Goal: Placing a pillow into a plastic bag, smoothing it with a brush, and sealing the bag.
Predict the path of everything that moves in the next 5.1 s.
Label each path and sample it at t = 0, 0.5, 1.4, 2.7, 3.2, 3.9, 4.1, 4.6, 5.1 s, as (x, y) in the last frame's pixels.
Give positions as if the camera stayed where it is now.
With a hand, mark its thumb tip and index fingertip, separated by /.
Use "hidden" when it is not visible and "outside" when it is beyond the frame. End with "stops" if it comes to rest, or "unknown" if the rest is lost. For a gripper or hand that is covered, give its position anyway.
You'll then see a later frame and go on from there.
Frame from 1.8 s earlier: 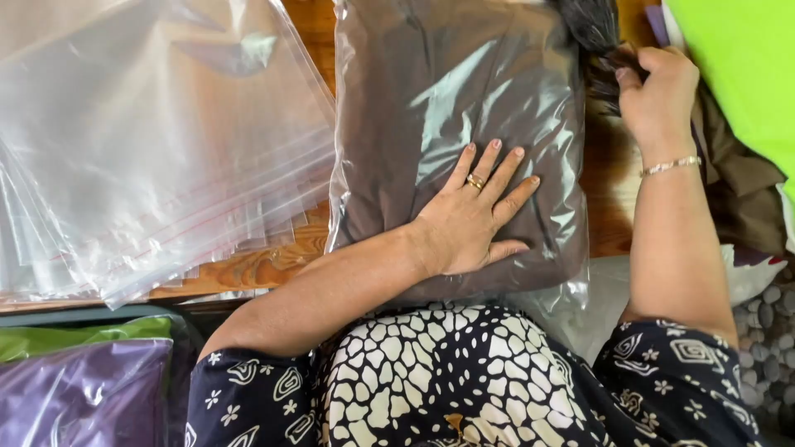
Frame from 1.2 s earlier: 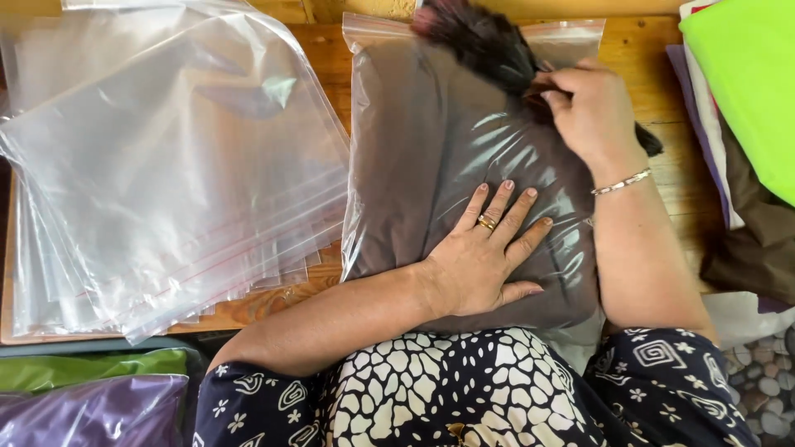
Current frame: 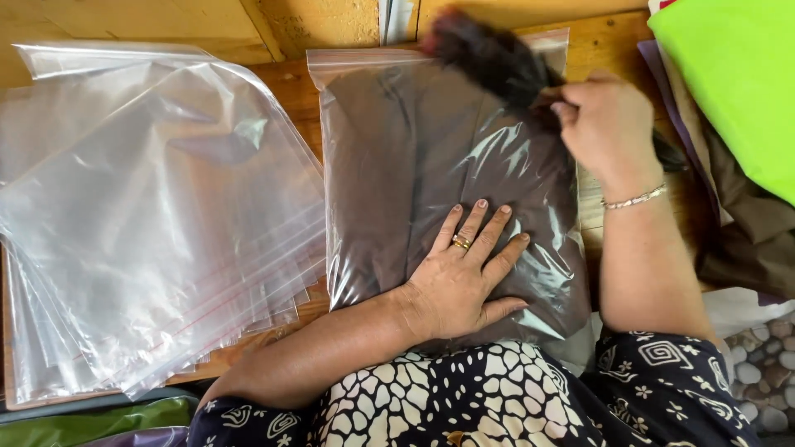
brown pillow in clear zip bag: (452, 201) (449, 195) (452, 204) (456, 235) (456, 250) (465, 245) (464, 237) (458, 230) (454, 227)
dark feather duster: (528, 84) (481, 100) (546, 46) (580, 162) (520, 221) (485, 244) (608, 179) (563, 181) (496, 237)
left hand: (526, 306)/(527, 235) (526, 306)/(526, 235) (524, 302)/(525, 236) (487, 254)/(508, 221) (372, 204)/(375, 200) (454, 201)/(413, 164) (465, 232)/(446, 176) (465, 233)/(440, 175) (450, 238)/(420, 226)
right hand: (554, 107)/(557, 108) (524, 120)/(505, 103) (588, 82)/(605, 98) (590, 210)/(629, 196) (581, 257)/(580, 238) (510, 256)/(499, 235) (637, 208)/(627, 184) (602, 217)/(585, 197) (537, 269)/(527, 247)

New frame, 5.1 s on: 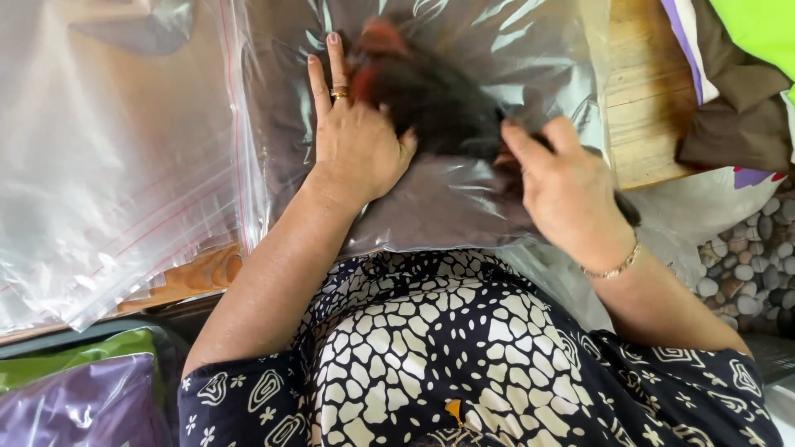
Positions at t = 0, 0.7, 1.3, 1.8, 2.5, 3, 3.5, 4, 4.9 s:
brown pillow in clear zip bag: (425, 114) (414, 120) (422, 141) (411, 130) (409, 84) (418, 98) (414, 94) (420, 95) (419, 90)
dark feather duster: (472, 118) (534, 52) (534, 114) (571, 111) outside (556, 46) (432, 137) (453, 96) (450, 62)
left hand: (422, 124)/(388, 120) (372, 67)/(331, 26) (337, 70)/(357, 29) (354, 61)/(357, 55) (493, 190)/(488, 105) (449, 197)/(422, 73) (450, 198)/(423, 77) (466, 208)/(434, 81) (461, 200)/(429, 81)
right hand: (517, 150)/(505, 127) (579, 98)/(570, 65) (533, 191)/(542, 193) (619, 160)/(626, 151) outside (579, 108)/(578, 88) (461, 177)/(460, 163) (482, 123)/(493, 136) (493, 101)/(483, 83)

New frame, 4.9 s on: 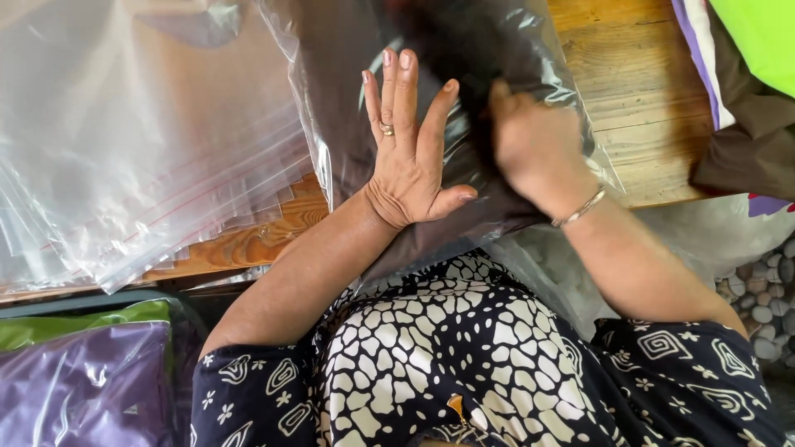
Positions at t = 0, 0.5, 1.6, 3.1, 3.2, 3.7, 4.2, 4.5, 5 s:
brown pillow in clear zip bag: (441, 93) (439, 98) (432, 87) (457, 132) (458, 134) (510, 88) (488, 108) (482, 107) (465, 114)
dark feather duster: (472, 75) (437, 112) (429, 78) (441, 144) (498, 69) (600, 17) (674, 32) (589, 19) (665, 35)
left hand: (472, 198)/(451, 86) (469, 198)/(452, 85) (466, 190)/(447, 81) (498, 249)/(478, 178) (491, 248)/(497, 151) (487, 171)/(467, 98) (435, 193)/(406, 150) (484, 134)/(460, 56) (430, 159)/(412, 86)
right hand: (510, 113)/(501, 96) (470, 156)/(452, 132) (452, 122)/(453, 123) (478, 146)/(467, 131) (543, 95)/(523, 83) (613, 30)/(620, 6) (691, 53)/(701, 66) (610, 65)/(603, 59) (660, 48)/(673, 50)

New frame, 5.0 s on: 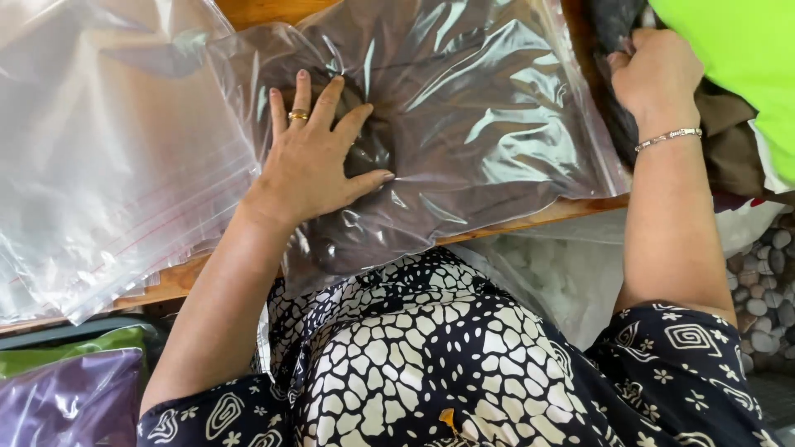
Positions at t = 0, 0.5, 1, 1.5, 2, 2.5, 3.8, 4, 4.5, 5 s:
brown pillow in clear zip bag: (422, 130) (392, 132) (348, 128) (389, 134) (394, 133) (390, 130) (392, 131) (382, 136) (396, 136) (394, 132)
dark feather duster: (619, 43) (614, 66) (601, 21) (379, 34) outside (567, 36) (555, 30) (478, 28) (583, 27) (622, 47)
left hand: (390, 175)/(369, 106) (443, 141)/(415, 70) (363, 100)/(320, 45) (417, 137)/(379, 69) (417, 139)/(375, 69) (413, 143)/(369, 69) (413, 140)/(369, 72) (417, 138)/(373, 70) (365, 115)/(342, 74) (440, 117)/(422, 52)
right hand: (616, 55)/(629, 56) (483, 61)/(504, 57) (600, 48)/(632, 29) (432, 61)/(417, 48) (532, 8)/outside (584, 57)/(585, 35) (570, 58)/(569, 27) (500, 70)/(490, 30) (594, 44)/(599, 36) (481, 199)/(507, 125)

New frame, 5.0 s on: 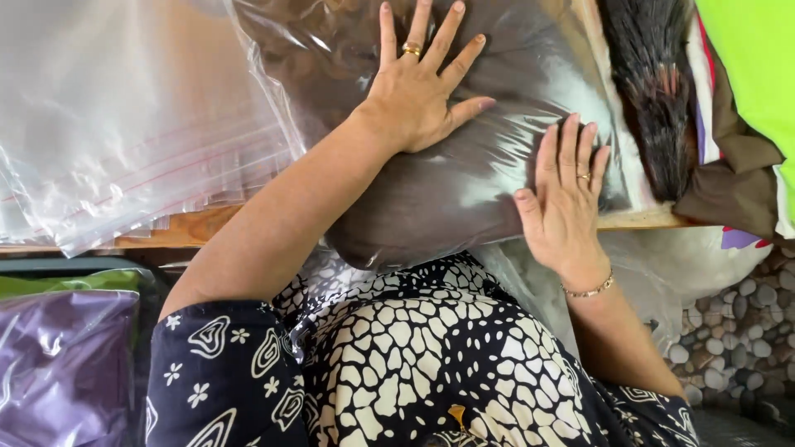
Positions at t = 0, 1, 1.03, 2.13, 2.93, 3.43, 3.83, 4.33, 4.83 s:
brown pillow in clear zip bag: (441, 112) (468, 136) (458, 137) hidden (438, 118) (439, 116) (431, 113) (437, 114) (431, 122)
left hand: (494, 104)/(483, 36) (424, 103)/(342, 38) (427, 104)/(350, 29) unknown

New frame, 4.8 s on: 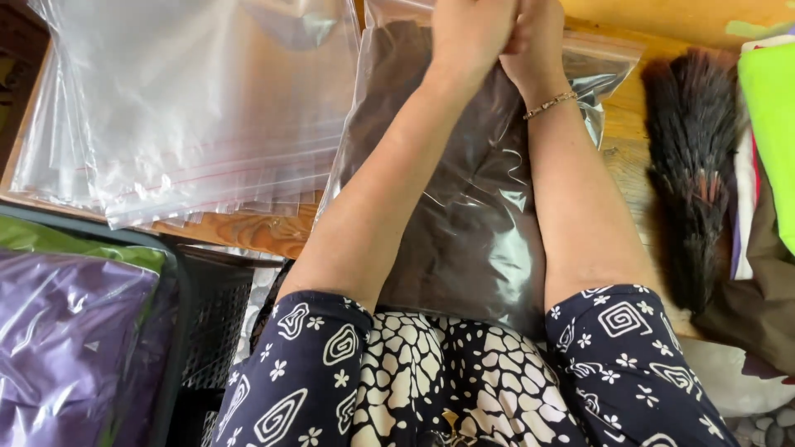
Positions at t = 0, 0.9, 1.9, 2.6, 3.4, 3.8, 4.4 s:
right hand: (492, 24)/(490, 27) (469, 20)/(472, 19) (462, 26)/(471, 31) (461, 35)/(464, 30) (464, 20)/(458, 26) (460, 16)/(455, 20) (471, 16)/(463, 20)

